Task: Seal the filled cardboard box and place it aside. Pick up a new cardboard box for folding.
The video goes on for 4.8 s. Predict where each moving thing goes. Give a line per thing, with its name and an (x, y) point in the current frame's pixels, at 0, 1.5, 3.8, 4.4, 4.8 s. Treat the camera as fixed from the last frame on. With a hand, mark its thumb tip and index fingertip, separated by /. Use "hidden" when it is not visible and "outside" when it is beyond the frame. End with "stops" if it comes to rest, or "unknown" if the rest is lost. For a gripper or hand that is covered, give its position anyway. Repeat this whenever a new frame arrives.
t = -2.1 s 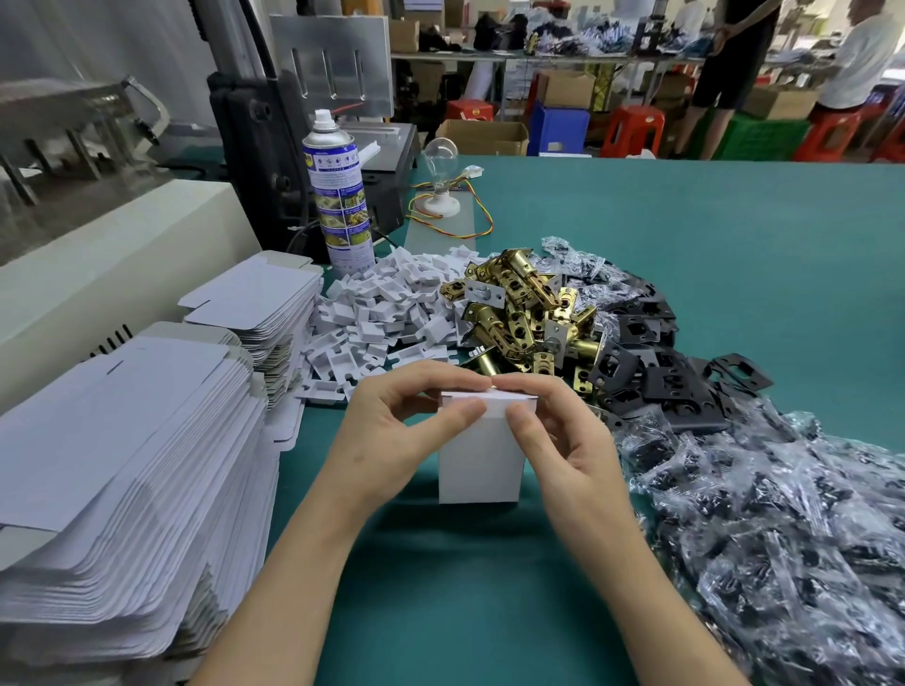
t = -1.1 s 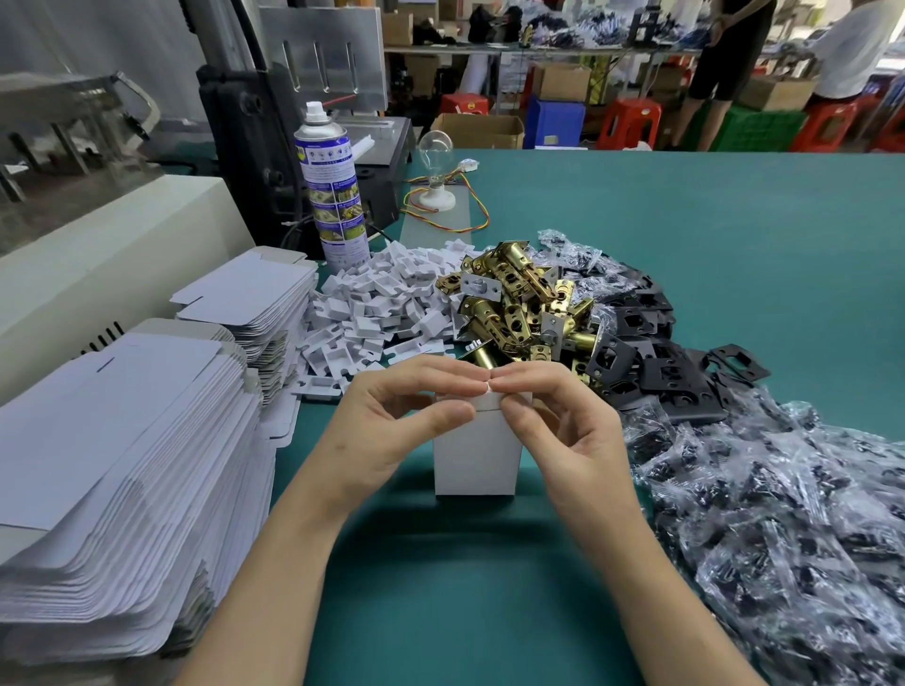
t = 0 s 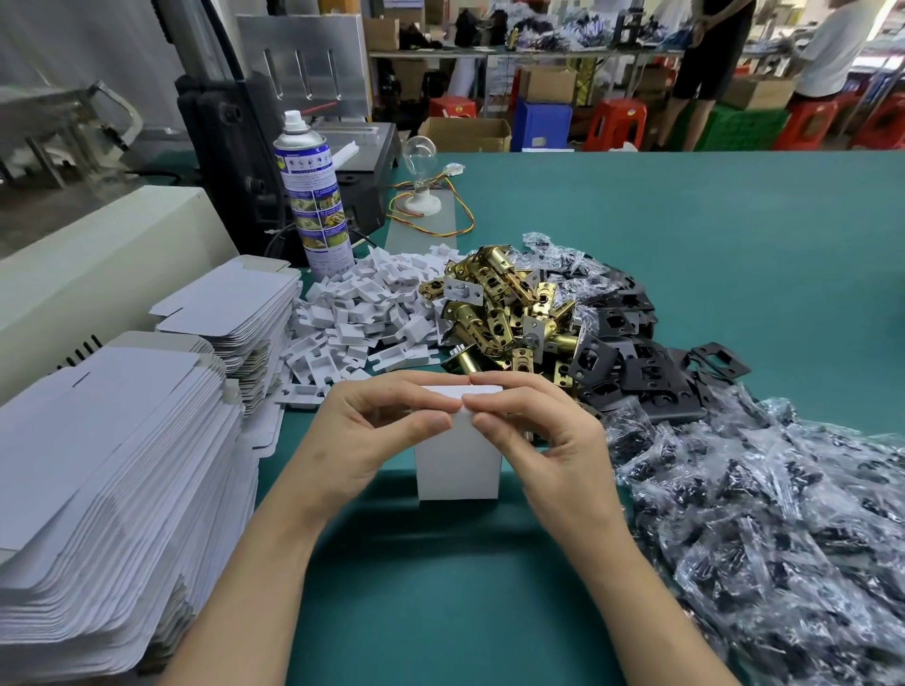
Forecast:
filled white cardboard box: (460, 446) (636, 226) (666, 285) stops
white folding carton with flaps: (226, 296) (226, 296) (205, 300) (219, 282) (290, 160)
left hand: (449, 416)/(464, 400) (388, 349)/(446, 365) unknown
right hand: (478, 415)/(467, 399) (616, 247)/(663, 211) (289, 315)/(235, 300) (298, 294)/(265, 278) (368, 171)/(370, 175)

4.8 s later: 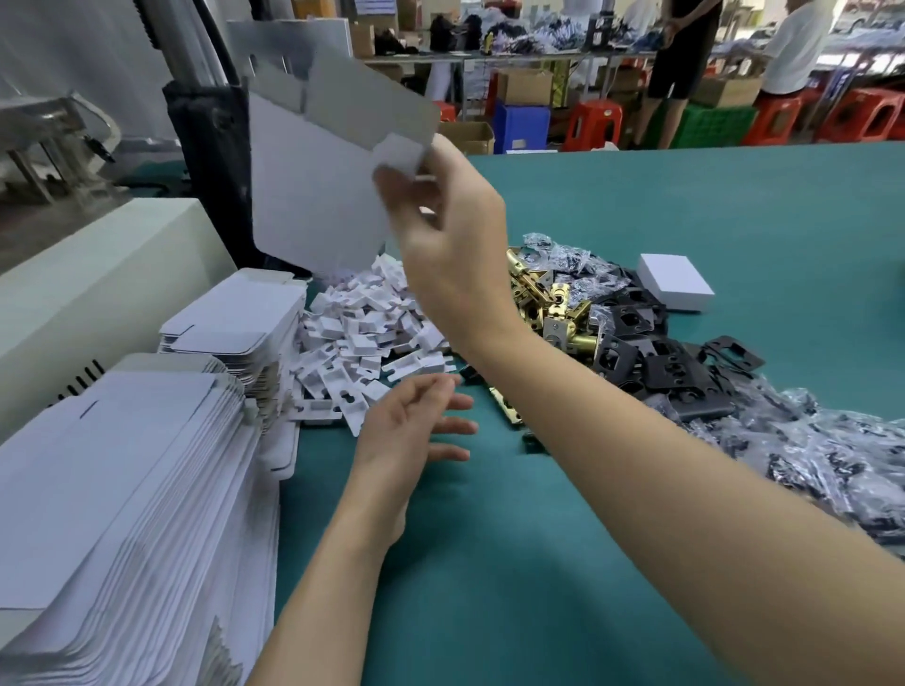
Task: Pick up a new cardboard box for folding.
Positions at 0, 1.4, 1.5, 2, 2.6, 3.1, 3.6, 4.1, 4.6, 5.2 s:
white folding carton with flaps: (332, 163) (514, 489) (508, 494) (529, 496) (535, 475) (525, 463) (503, 430) (504, 426) (507, 432) (538, 433)
left hand: (437, 378)/(453, 381) (488, 392)/(477, 350) (478, 385)/(473, 356) (479, 393)/(472, 380) (537, 444)/(524, 398) (527, 440)/(519, 388) (482, 390)/(486, 373) (467, 382)/(494, 385) (471, 382)/(436, 335) (493, 398)/(466, 322)
right hand: (395, 173)/(395, 178) (457, 446)/(458, 387) (464, 436)/(453, 392) (476, 435)/(468, 396) (502, 404)/(518, 415) (521, 401)/(553, 415) (502, 401)/(494, 385) (515, 405)/(503, 386) (511, 391)/(523, 350) (540, 379)/(556, 320)

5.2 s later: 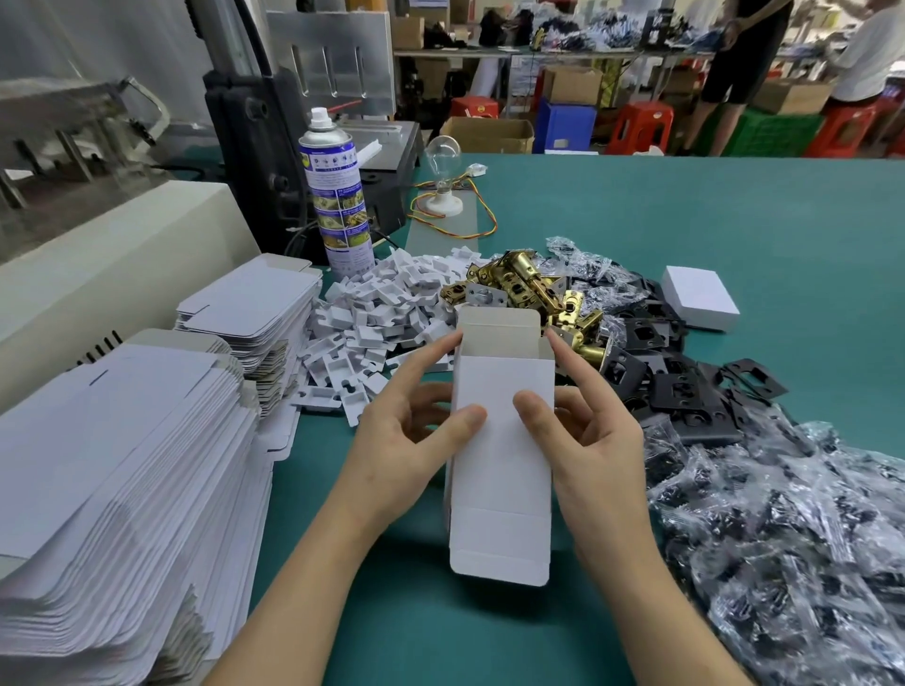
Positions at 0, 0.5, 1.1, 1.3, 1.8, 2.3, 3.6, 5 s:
white folding carton with flaps: (501, 446) (494, 472) (505, 485) (502, 483) (507, 481) (499, 498) (508, 499) (492, 522)
left hand: (478, 403)/(460, 324) (471, 400)/(480, 371) (464, 397)/(469, 405) (465, 398)/(481, 372) (465, 393)/(498, 382) (460, 397)/(498, 397) (460, 375)/(485, 385) (460, 390)/(475, 391)
right hand: (524, 389)/(551, 330) (519, 395)/(521, 393) (514, 399)/(513, 398) (513, 398)/(512, 396) (520, 397)/(514, 388) (505, 404)/(498, 396) (502, 410)/(505, 378) (480, 423)/(490, 426)

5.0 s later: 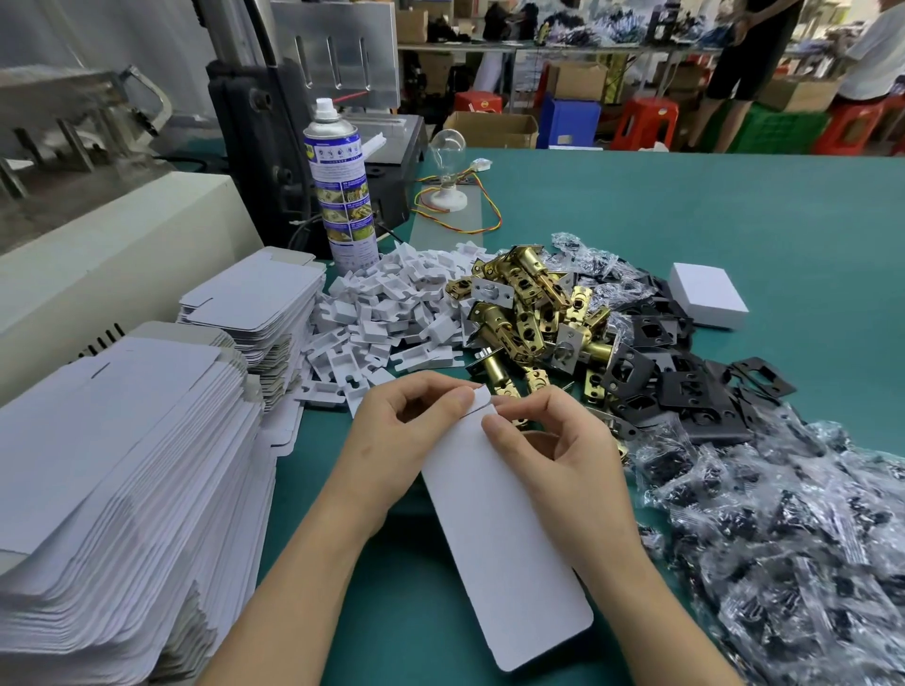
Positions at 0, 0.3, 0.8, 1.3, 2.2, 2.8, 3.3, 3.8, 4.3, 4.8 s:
white folding carton with flaps: (499, 521) (503, 523) (507, 527) (517, 525) (466, 450) (372, 351) (386, 361) (438, 339) (509, 367) (492, 393)
left hand: (467, 386)/(482, 388) (468, 393)/(483, 396) (468, 400)/(485, 404) (473, 403)/(503, 396) (446, 380)/(468, 390) (424, 413)/(441, 409) (387, 400)/(382, 304) (445, 297)/(415, 267) (469, 378)/(442, 341) (476, 377)/(470, 365)
right hand: (487, 420)/(497, 423) (494, 420)/(502, 425) (486, 423)/(499, 428) (504, 413)/(505, 390) (550, 389)/(546, 362) (458, 452)/(467, 372) (499, 433)/(475, 369) (504, 420)/(509, 345) (525, 383)/(569, 338) (527, 388)/(527, 356)

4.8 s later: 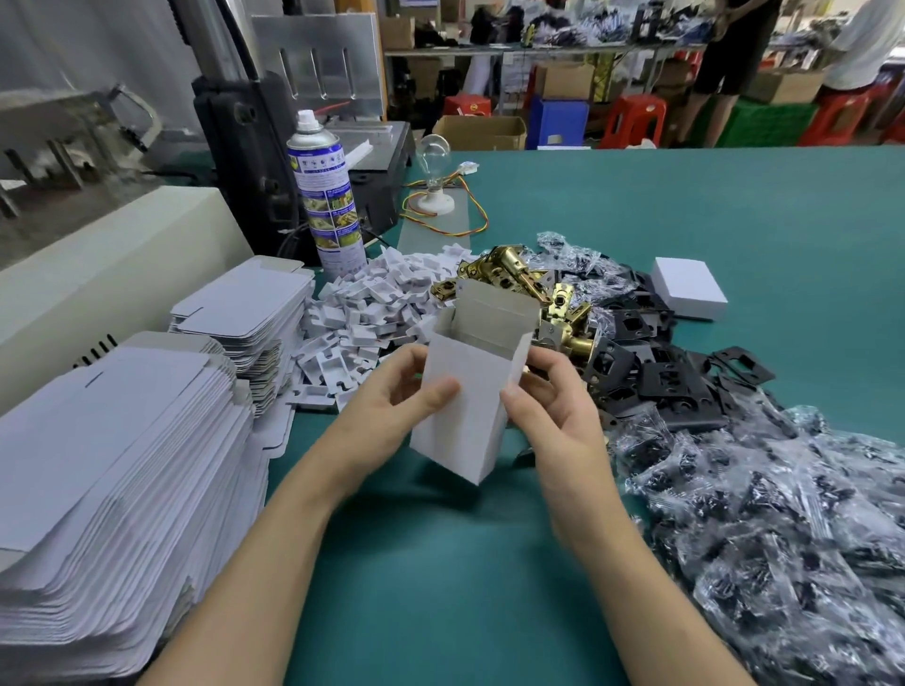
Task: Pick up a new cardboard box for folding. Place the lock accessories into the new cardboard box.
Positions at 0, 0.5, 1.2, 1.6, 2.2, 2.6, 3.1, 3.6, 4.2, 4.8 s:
white folding carton with flaps: (472, 389) (462, 394) (467, 404) (469, 416) (461, 425) (458, 423) (486, 435) (486, 435) (493, 447) (490, 435)
brass door latch: hidden (532, 403) (536, 378) (487, 353) (450, 386) (450, 408) (450, 426) (450, 426) (451, 448) (448, 445)
left hand: (456, 374)/(453, 363) (463, 420)/(437, 381) (477, 441)/(479, 379) (494, 461)/(499, 394) (508, 443)/(520, 390) (493, 458)/(517, 419) (492, 477)/(502, 419) (491, 477)/(501, 418) (500, 492)/(525, 436) (494, 484)/(507, 435)
right hand: (504, 382)/(505, 352) (516, 399)/(540, 367) (536, 337)/(552, 338) (520, 293)/(533, 295) (435, 385)/(468, 371) (437, 386)/(452, 411) (622, 408)/(622, 374) (591, 399)/(594, 379) (492, 333)/(482, 326) (432, 323)/(405, 307)

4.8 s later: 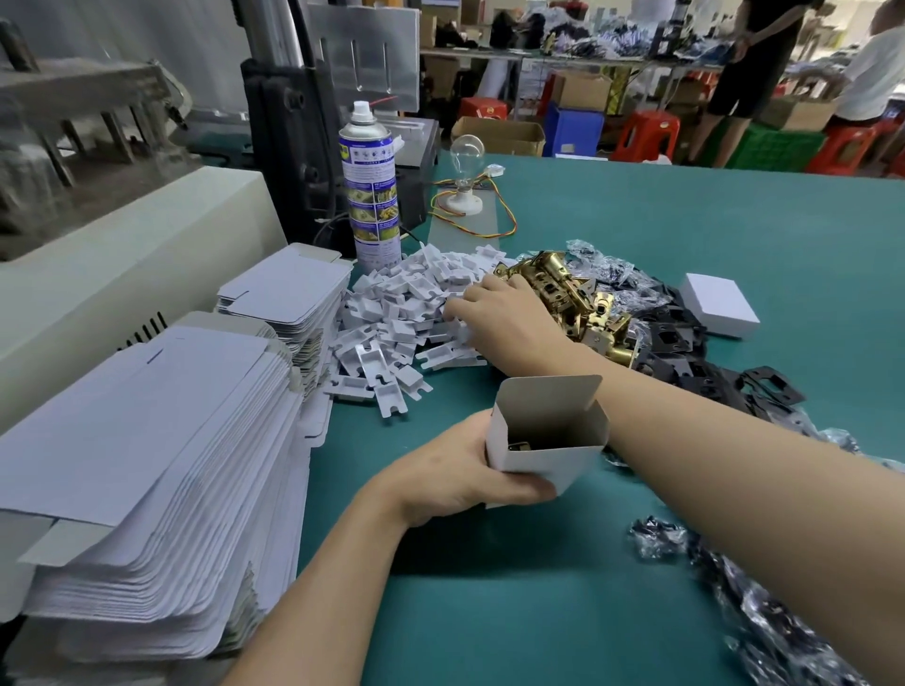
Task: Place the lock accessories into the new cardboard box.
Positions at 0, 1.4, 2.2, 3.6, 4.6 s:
white folding carton with flaps: (546, 438) (517, 436) (533, 436) (531, 444) (536, 438)
brass door latch: (520, 446) hidden (503, 420) hidden hidden
black metal strike plate: hidden (675, 380) (657, 382) (531, 424) (524, 419)
left hand: (547, 487)/(567, 439) (551, 471)/(565, 442) (540, 476)/(549, 424) (541, 471)/(570, 421) (540, 478)/(552, 421)
right hand: (472, 322)/(445, 305) (517, 395)/(539, 414) (654, 370)/(663, 359) (561, 426)/(561, 425) (635, 569)/(623, 503)

